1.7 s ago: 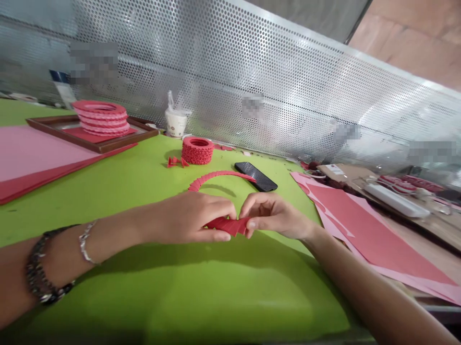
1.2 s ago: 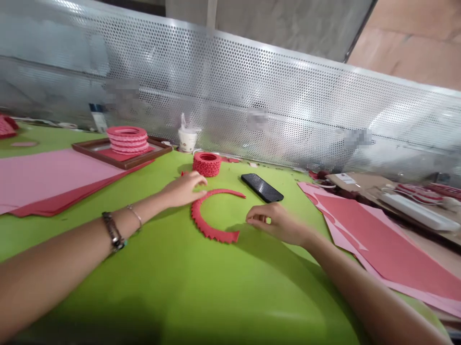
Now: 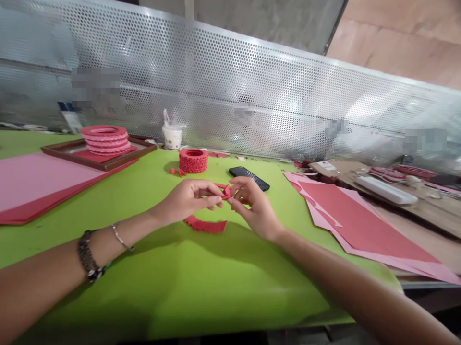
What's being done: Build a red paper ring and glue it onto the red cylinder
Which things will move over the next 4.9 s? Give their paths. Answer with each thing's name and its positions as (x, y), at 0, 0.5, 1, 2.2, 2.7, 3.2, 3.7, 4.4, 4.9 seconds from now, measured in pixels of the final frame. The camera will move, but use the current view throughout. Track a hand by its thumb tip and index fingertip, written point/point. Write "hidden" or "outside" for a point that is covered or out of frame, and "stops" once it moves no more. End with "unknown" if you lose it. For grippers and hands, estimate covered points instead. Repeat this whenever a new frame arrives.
curved red folded-paper ring strip: (200, 220) (200, 220) (204, 208) (212, 211) (209, 212) (206, 212) (205, 210) (212, 219) (211, 219)
small red folded paper piece: (226, 193) (229, 195) (234, 191) (228, 209) (224, 212) (218, 214) (215, 213) (218, 228) (216, 230)
left hand: (221, 200)/(223, 200) (225, 210)/(219, 207) (213, 230)/(217, 229) (221, 223)/(224, 225) (219, 223)/(220, 228) (211, 220)/(211, 233) (212, 218)/(207, 228) (218, 238)/(211, 240) (219, 241)/(213, 242)
right hand: (227, 200)/(226, 187) (231, 194)/(228, 198) (236, 192)/(236, 194) (237, 212)/(236, 218) (234, 215)/(230, 217) (231, 217)/(226, 217) (229, 218)/(224, 223) (233, 238)/(230, 227) (230, 241)/(232, 231)

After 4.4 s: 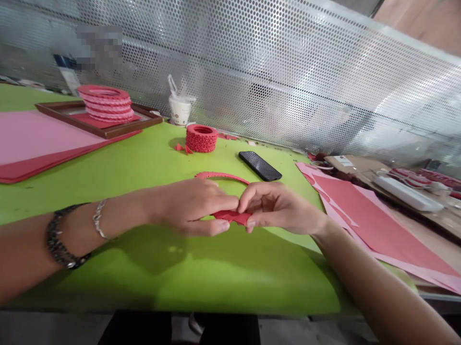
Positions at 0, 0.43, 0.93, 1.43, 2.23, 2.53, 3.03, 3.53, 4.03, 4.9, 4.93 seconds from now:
curved red folded-paper ring strip: (223, 203) (222, 204) (214, 196) (215, 205) (215, 205) (215, 205) (218, 194) (233, 192) (242, 192) (241, 187) (241, 187)
small red folded paper piece: (188, 149) (188, 149) (188, 149) (191, 147) (261, 175) (251, 186) (251, 176) (259, 177) (273, 186) (256, 188) (256, 189)
left hand: (228, 225)/(219, 225) (228, 228)/(220, 227) (226, 214)/(224, 210) (182, 151)/(197, 150) (258, 171)/(251, 172) (248, 185)/(236, 188) (232, 231)/(232, 216) (237, 206)/(237, 209) (245, 198)/(242, 200) (244, 192)/(240, 196) (244, 191)/(240, 196)
right hand: (246, 227)/(244, 215) (242, 230)/(245, 219) (241, 200)/(240, 199) (254, 188)/(250, 192) (247, 179)/(254, 175) (244, 189)/(248, 194) (257, 181)/(250, 178) (259, 182)/(257, 183) (277, 190)/(277, 194) (265, 197)/(260, 204) (266, 197)/(260, 204)

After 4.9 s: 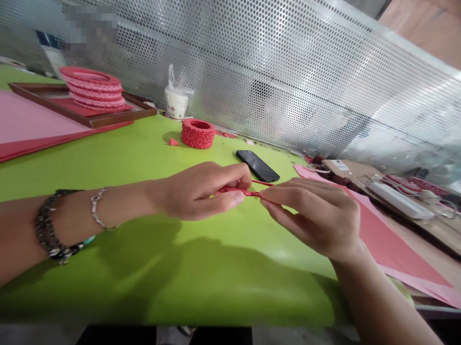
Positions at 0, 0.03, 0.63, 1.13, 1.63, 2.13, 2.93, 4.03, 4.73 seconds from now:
curved red folded-paper ring strip: (238, 190) (238, 190) (238, 190) (241, 193) (241, 189) (238, 191) (235, 196) (229, 191) (226, 180)
small red folded paper piece: hidden (258, 195) (254, 194) (249, 198) (249, 194) (247, 194) hidden (249, 225) (247, 219)
left hand: (240, 194)/(236, 199) (240, 194)/(236, 199) (236, 193)/(236, 200) (236, 199)/(236, 204) (244, 191)/(241, 201) (239, 199)/(238, 204) (236, 212)/(230, 213) (238, 218)/(229, 219) (244, 220)/(228, 213)
right hand: (264, 202)/(258, 210) (264, 201)/(258, 210) (265, 197)/(259, 205) (260, 203)/(255, 205) (270, 196)/(257, 207) (260, 195)/(254, 199) (267, 226)/(254, 211) (257, 233)/(258, 213) (256, 218)/(255, 212)

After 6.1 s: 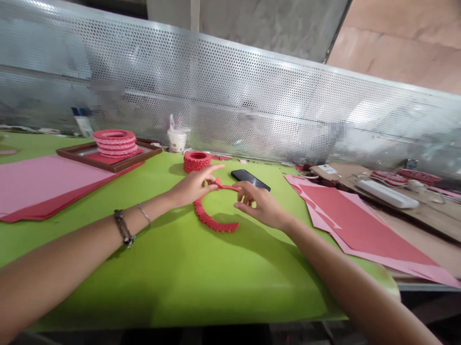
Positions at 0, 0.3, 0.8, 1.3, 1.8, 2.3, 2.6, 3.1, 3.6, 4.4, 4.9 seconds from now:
curved red folded-paper ring strip: (205, 211) (205, 211) (205, 211) (215, 206) (216, 200) (222, 195) (225, 197) (225, 197) (223, 199) (220, 203) (224, 203)
small red folded paper piece: (218, 182) (234, 200) (236, 192) (240, 208) (235, 207) (236, 200) (236, 202) (235, 203) (227, 207) (230, 221) hidden
left hand: (218, 186)/(225, 167) (230, 201)/(250, 188) (233, 211)/(235, 180) (219, 227)/(230, 221) (227, 215)/(217, 221) (230, 204)/(230, 208) (232, 207)/(229, 213) (231, 208)/(226, 213) (230, 209)/(226, 214) (232, 222)/(227, 220) (236, 218)/(227, 219)
right hand: (233, 204)/(229, 190) (232, 204)/(231, 200) (244, 189)/(238, 191) (244, 207)/(244, 212) (239, 205)/(235, 210) (240, 199)/(230, 197) (238, 200)/(234, 202) (240, 201)/(236, 204) (234, 207)/(232, 211) (235, 224)/(236, 216) (241, 217)/(240, 212)

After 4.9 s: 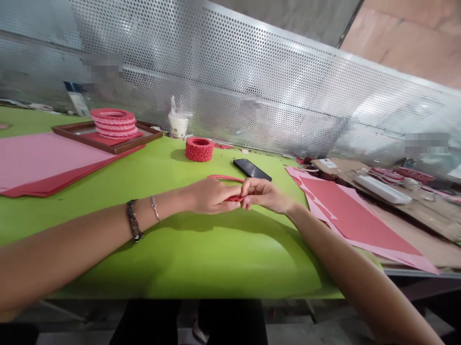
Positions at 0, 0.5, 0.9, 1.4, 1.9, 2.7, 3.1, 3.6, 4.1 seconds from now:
curved red folded-paper ring strip: (229, 189) (229, 189) (228, 172) (229, 183) (237, 184) (240, 185) (240, 184) (243, 180) (247, 180)
left hand: (240, 204)/(230, 205) (240, 204)/(230, 204) (228, 161)/(217, 170) (220, 140)/(206, 158) (225, 164)/(222, 168) (237, 178)/(232, 180) (239, 185)/(237, 186) (229, 157)/(234, 173) (224, 167)/(224, 172)
right hand: (245, 203)/(245, 198) (242, 202)/(243, 198) (268, 160)/(266, 163) (253, 172)/(260, 163) (257, 171)/(263, 171) (262, 175)/(255, 163) (256, 181)/(250, 167) (266, 163)/(260, 172) (265, 165)/(263, 166)

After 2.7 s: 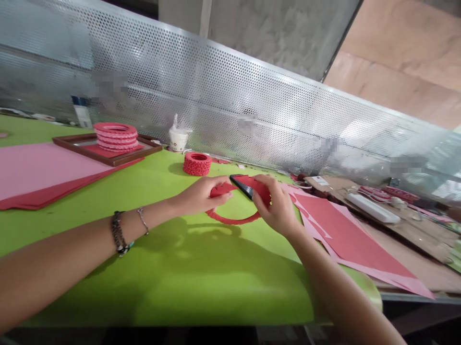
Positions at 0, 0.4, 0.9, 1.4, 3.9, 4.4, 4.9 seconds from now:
curved red folded-paper ring strip: (236, 201) (236, 201) (240, 196) (243, 196) (223, 195) (215, 197) (210, 201)
left hand: (233, 195)/(229, 196) (236, 201)/(233, 203) (227, 174)/(231, 189) (221, 183)/(221, 188) (214, 194)/(213, 195) (197, 195)/(202, 195) (198, 192)/(202, 173)
right hand: (258, 192)/(251, 181) (252, 198)/(247, 184) (262, 181)/(256, 189) (261, 182)/(259, 183) unknown

